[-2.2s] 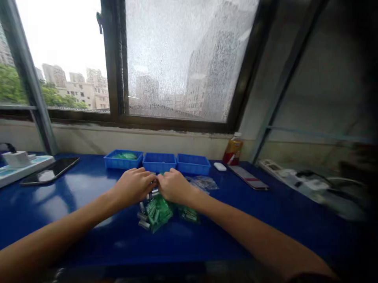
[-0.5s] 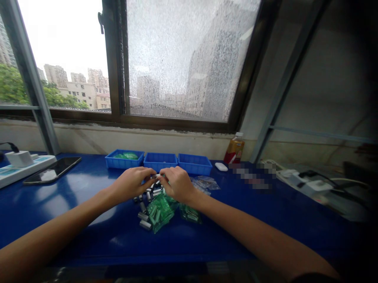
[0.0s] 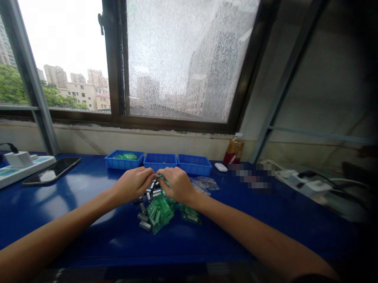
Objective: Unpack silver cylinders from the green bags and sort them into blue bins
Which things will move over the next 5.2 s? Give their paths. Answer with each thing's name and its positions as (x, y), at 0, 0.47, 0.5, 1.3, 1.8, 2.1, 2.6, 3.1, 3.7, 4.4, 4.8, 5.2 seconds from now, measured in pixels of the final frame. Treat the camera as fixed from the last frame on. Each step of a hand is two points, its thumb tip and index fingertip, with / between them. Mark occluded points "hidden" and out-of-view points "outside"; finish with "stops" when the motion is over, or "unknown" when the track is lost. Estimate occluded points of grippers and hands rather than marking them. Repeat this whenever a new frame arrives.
silver cylinder: (157, 175) (155, 177) (155, 177) (155, 177) (166, 165) (176, 162) hidden hidden hidden hidden hidden hidden
silver cylinder: hidden hidden hidden hidden hidden hidden (136, 192) (138, 195) (140, 166) (145, 176) (151, 169) (160, 177)
blue bin with green bags: (125, 160) (125, 160) (125, 160) (125, 160) (125, 160) (125, 160) (125, 160) (125, 160) (125, 160) (125, 166) stops
blue bin: (161, 161) (161, 161) (161, 161) (161, 161) (161, 161) (161, 161) (161, 161) (161, 161) (161, 164) (164, 168) stops
left hand: (154, 176)/(152, 180) (152, 174)/(149, 183) (152, 173)/(149, 183) (152, 173)/(149, 184) (149, 175)/(148, 177) (135, 185)/(138, 189) (132, 196)/(140, 194) (135, 198)/(138, 197) (138, 165)/(136, 167) (144, 174)/(141, 177) (148, 168)/(145, 172) (157, 174)/(153, 182)
right hand: (159, 179)/(158, 175) (157, 181)/(158, 179) (157, 181)/(158, 179) (156, 181)/(159, 180) (167, 167)/(169, 166) (176, 162)/(178, 162) (175, 163)/(176, 162) (173, 167)/(174, 159) (174, 168)/(174, 165) (180, 172)/(179, 172) (182, 168)/(173, 166) (163, 183)/(163, 176)

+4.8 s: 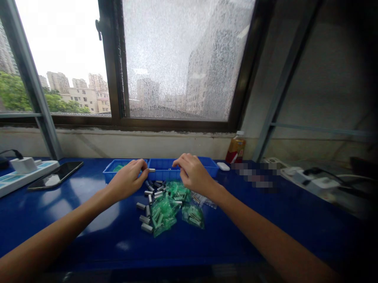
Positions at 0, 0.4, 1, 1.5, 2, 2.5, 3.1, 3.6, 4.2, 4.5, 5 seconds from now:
silver cylinder: (151, 171) (160, 179) (159, 176) (160, 178) (161, 180) (160, 183) (161, 177) (161, 180) (160, 181) (161, 177) (164, 174)
left hand: (148, 169)/(145, 173) (157, 175)/(153, 184) (158, 178)/(159, 176) (158, 178)/(158, 179) (159, 179)/(157, 190) (160, 180)/(157, 193) (159, 183)/(160, 177) (160, 183)/(155, 190) (160, 180)/(159, 193) (159, 182)/(160, 175) (159, 179)/(161, 174)
right hand: (182, 168)/(173, 167) (163, 184)/(163, 177) (169, 178)/(165, 176) (171, 184)/(163, 185) (167, 184)/(160, 182) (167, 186)/(162, 190) (168, 179)/(165, 179) (168, 184)/(160, 184) (168, 186)/(160, 185) (169, 180)/(166, 182) (167, 180)/(170, 176)

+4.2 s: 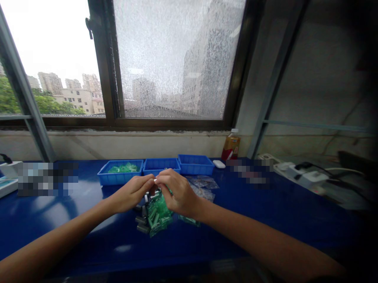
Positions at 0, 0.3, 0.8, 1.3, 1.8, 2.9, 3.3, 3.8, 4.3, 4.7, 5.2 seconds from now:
silver cylinder: (155, 181) (157, 177) (159, 173) (159, 175) (158, 173) hidden hidden hidden hidden hidden hidden
left hand: (155, 180)/(155, 193) (154, 182)/(155, 174) (154, 179)/(156, 173) (157, 179)/(158, 176) (155, 178)/(158, 176) (141, 186)/(152, 184) (152, 186)/(148, 185) (151, 182)/(146, 185) (152, 187)/(145, 186) (153, 186)/(144, 186) (154, 187)/(152, 184)
right hand: (163, 185)/(155, 185) (164, 180)/(161, 181) (162, 179)/(164, 176) (165, 179)/(164, 177) (164, 177)/(158, 176) (171, 167)/(172, 165) (160, 179)/(160, 174) (161, 180)/(161, 176) (160, 182)/(160, 177) unknown

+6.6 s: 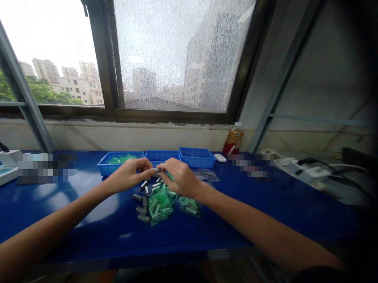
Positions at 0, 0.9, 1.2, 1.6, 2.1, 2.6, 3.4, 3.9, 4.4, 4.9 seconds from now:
silver cylinder: (158, 171) (159, 179) (158, 176) (159, 172) stops
left hand: (156, 172)/(154, 176) (158, 179)/(156, 178) (157, 177)/(155, 176) (156, 173)/(156, 171) (155, 172)/(155, 172) (156, 174)/(159, 170) (155, 171)/(153, 177) (155, 172)/(153, 178) (155, 173)/(157, 172) (157, 174)/(155, 178)
right hand: (160, 175)/(157, 172) (161, 183)/(165, 184) (162, 181)/(163, 181) (160, 175)/(161, 173) (159, 176)/(160, 168) (161, 172)/(162, 172) (161, 175)/(163, 171) (161, 177)/(162, 174) (161, 174)/(161, 170) (159, 174)/(161, 174)

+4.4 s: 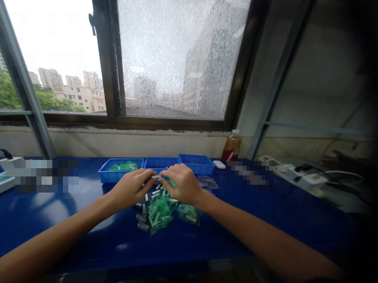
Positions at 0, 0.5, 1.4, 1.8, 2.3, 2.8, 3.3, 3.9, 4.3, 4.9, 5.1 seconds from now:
left hand: (155, 180)/(157, 179) (156, 181)/(155, 185) (156, 179)/(151, 190) (156, 181)/(158, 177) (155, 181)/(159, 180) (157, 178)/(153, 189) (156, 177)/(152, 191) (156, 177)/(152, 190) (156, 182)/(154, 191) (143, 190)/(150, 193) (142, 194)/(147, 192)
right hand: (160, 180)/(161, 177) (159, 181)/(161, 180) (160, 183)/(159, 180) (161, 179)/(164, 181) (159, 184)/(166, 186) (157, 188)/(160, 179) (158, 185)/(165, 186) (158, 186)/(161, 181) (162, 175)/(164, 173) (175, 163)/(178, 165) (175, 164)/(177, 167)

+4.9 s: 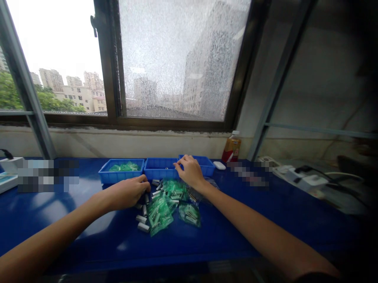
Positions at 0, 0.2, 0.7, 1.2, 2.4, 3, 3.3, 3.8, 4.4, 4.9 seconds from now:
silver cylinder: (146, 197) (145, 192) (155, 182) (158, 186) (159, 180) (159, 180) (159, 181) (158, 181) (159, 179) (159, 177)
left hand: (143, 190)/(150, 193) (142, 195)/(147, 192) (145, 185)/(152, 181) (154, 188)/(156, 184) (154, 180)/(160, 178) (154, 180)/(160, 178) (154, 179)/(161, 179) (153, 179)/(160, 180) (156, 182)/(157, 181) (155, 180)/(157, 180)
right hand: (176, 164)/(178, 166) (175, 165)/(178, 167) (158, 188)/(159, 182) (157, 191)/(162, 187) (160, 182)/(164, 184) (159, 183)/(162, 183) (158, 186)/(163, 183) (158, 185)/(162, 183) (162, 179)/(162, 183) (170, 182)/(161, 173)

